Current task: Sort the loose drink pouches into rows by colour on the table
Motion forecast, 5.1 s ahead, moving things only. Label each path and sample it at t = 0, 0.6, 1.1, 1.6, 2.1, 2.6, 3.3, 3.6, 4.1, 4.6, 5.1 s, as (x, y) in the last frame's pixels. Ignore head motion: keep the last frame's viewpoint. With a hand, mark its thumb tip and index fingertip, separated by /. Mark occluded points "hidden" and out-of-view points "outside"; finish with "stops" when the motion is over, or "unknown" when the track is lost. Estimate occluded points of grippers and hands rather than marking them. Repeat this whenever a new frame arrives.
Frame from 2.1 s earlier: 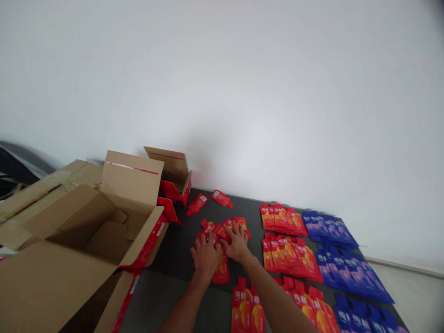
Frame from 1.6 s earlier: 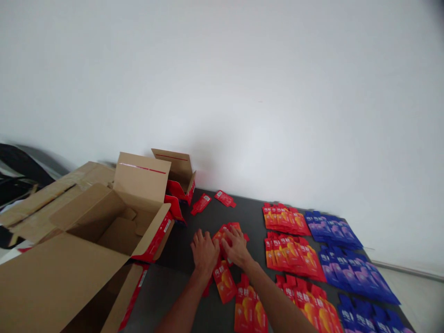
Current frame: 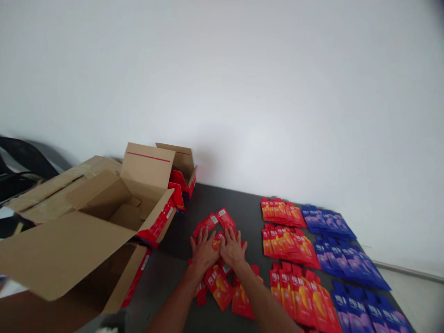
red drink pouch: (207, 225) (198, 253) (189, 284) (181, 330) outside stops
red drink pouch: (226, 220) (219, 252) (212, 287) outside outside stops
red drink pouch: (256, 282) (256, 282) (256, 282) (256, 282) (256, 282) (256, 282) (256, 282) (256, 282) (256, 282) (258, 295) (259, 319)
red drink pouch: (241, 298) (241, 298) (241, 298) (241, 298) (241, 298) (238, 320) (245, 332) (244, 326) (245, 306) (247, 310) outside
left hand: (219, 243)/(215, 232) (210, 275)/(207, 259) (204, 303)/(201, 284) outside/(195, 328) outside outside/(225, 323) outside outside/(235, 332) outside/(247, 316) outside/(242, 314) outside/(234, 316)
right hand: (223, 238)/(225, 231) (215, 268)/(218, 256) (208, 299)/(208, 283) outside outside outside outside outside outside/(249, 328) outside/(252, 315) outside/(246, 324)

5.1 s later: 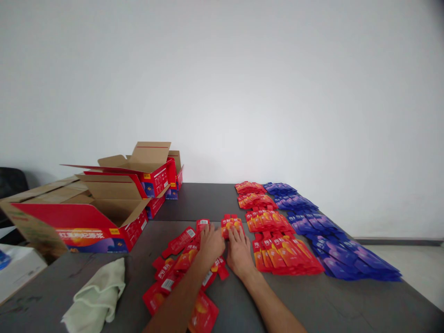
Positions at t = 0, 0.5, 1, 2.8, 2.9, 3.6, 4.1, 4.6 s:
red drink pouch: (220, 267) (213, 259) (215, 247) (213, 230) (215, 228) (216, 227) (221, 225) (221, 225)
left hand: (222, 239)/(221, 232) (209, 240)/(208, 243) (207, 242)/(212, 235) unknown
right hand: (232, 248)/(229, 230) (214, 256)/(213, 253) (220, 259)/(219, 236) (225, 247)/(222, 231) (226, 246)/(222, 232) (231, 244)/(227, 233) (231, 244)/(231, 231) (231, 245)/(232, 231)

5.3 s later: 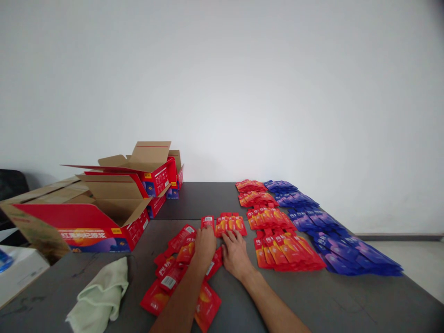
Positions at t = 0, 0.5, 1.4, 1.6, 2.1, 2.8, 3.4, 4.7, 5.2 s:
red drink pouch: (207, 225) (202, 219) (220, 236) (226, 231) (225, 225) (216, 224) stops
red drink pouch: (187, 251) (187, 251) (187, 251) (187, 251) (187, 251) (187, 251) (187, 251) (183, 256) (223, 234)
left hand: (210, 233)/(210, 231) (200, 232)/(203, 225) (203, 231)/(208, 225) (211, 223)/(209, 220) (223, 226)/(222, 229) (211, 226)/(212, 227) (222, 235)/(222, 230) (200, 243)/(201, 235) (227, 237)/(219, 216)
right hand: (226, 246)/(222, 235) (226, 246)/(222, 235) (230, 233)/(230, 240) (237, 228)/(240, 241) (233, 231)/(233, 243) (231, 244)/(229, 232) (231, 244)/(229, 232) (223, 245)/(216, 242) (228, 231)/(226, 240)

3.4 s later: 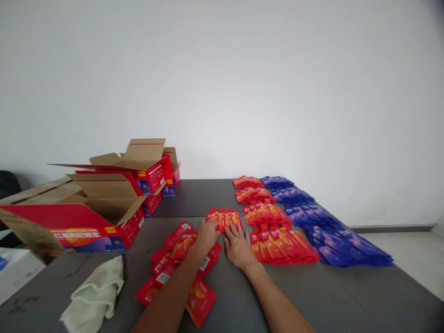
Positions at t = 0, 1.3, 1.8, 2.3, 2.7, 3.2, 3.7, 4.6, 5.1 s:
red drink pouch: (182, 247) (179, 252) (217, 230) (222, 233) (226, 236) (200, 223) stops
red drink pouch: hidden hidden (181, 255) (181, 255) (181, 255) hidden hidden (185, 248) (212, 248)
left hand: (218, 232)/(218, 226) (196, 239)/(197, 231) (222, 233)/(214, 213) (226, 247)/(224, 244) (221, 248)/(222, 247) (200, 227)/(196, 219) (204, 228)/(202, 226) (208, 255)/(211, 254) (216, 231)/(216, 232)
right hand: (227, 240)/(225, 228) (219, 241)/(212, 239) (223, 227)/(221, 236) (233, 223)/(230, 231) (239, 221)/(239, 233) (229, 237)/(228, 224) (228, 240)/(226, 227) (226, 234)/(221, 232) (231, 229)/(223, 229)

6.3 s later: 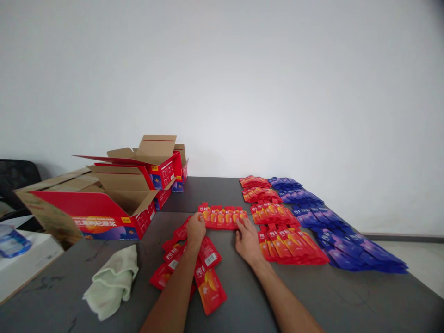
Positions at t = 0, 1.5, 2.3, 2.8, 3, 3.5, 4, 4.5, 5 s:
red drink pouch: (209, 253) hidden (222, 244) (224, 230) (229, 229) (234, 226) (230, 217) (235, 216) (242, 216)
right hand: (239, 234)/(237, 221) (239, 233)/(234, 227) (229, 242)/(220, 236) unknown

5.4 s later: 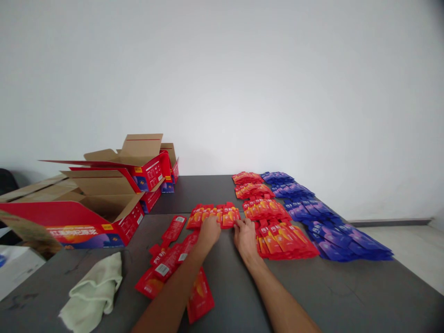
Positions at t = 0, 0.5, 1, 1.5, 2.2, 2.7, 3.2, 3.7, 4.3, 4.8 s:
red drink pouch: (187, 249) (185, 251) (210, 245) (215, 252) (218, 236) (217, 218) stops
red drink pouch: (199, 296) (199, 296) (199, 296) (199, 296) (199, 296) (199, 296) (199, 296) (199, 296) (199, 296) (206, 270)
left hand: (216, 224)/(219, 225) (201, 246)/(201, 238) (207, 233)/(208, 234) (214, 227)/(212, 236) (218, 228)/(213, 236) (213, 233)/(210, 216) (216, 224)/(219, 217) (217, 226)/(218, 219) (199, 259)/(205, 251) (210, 247)/(205, 240)
right hand: (238, 225)/(234, 224) (224, 232)/(218, 231) (223, 225)/(218, 229) (219, 227)/(222, 234) (228, 223)/(226, 230) (227, 225)/(225, 223) (236, 227)/(231, 220) (235, 228)/(232, 219) (223, 237)/(218, 237) (220, 242)/(217, 242)

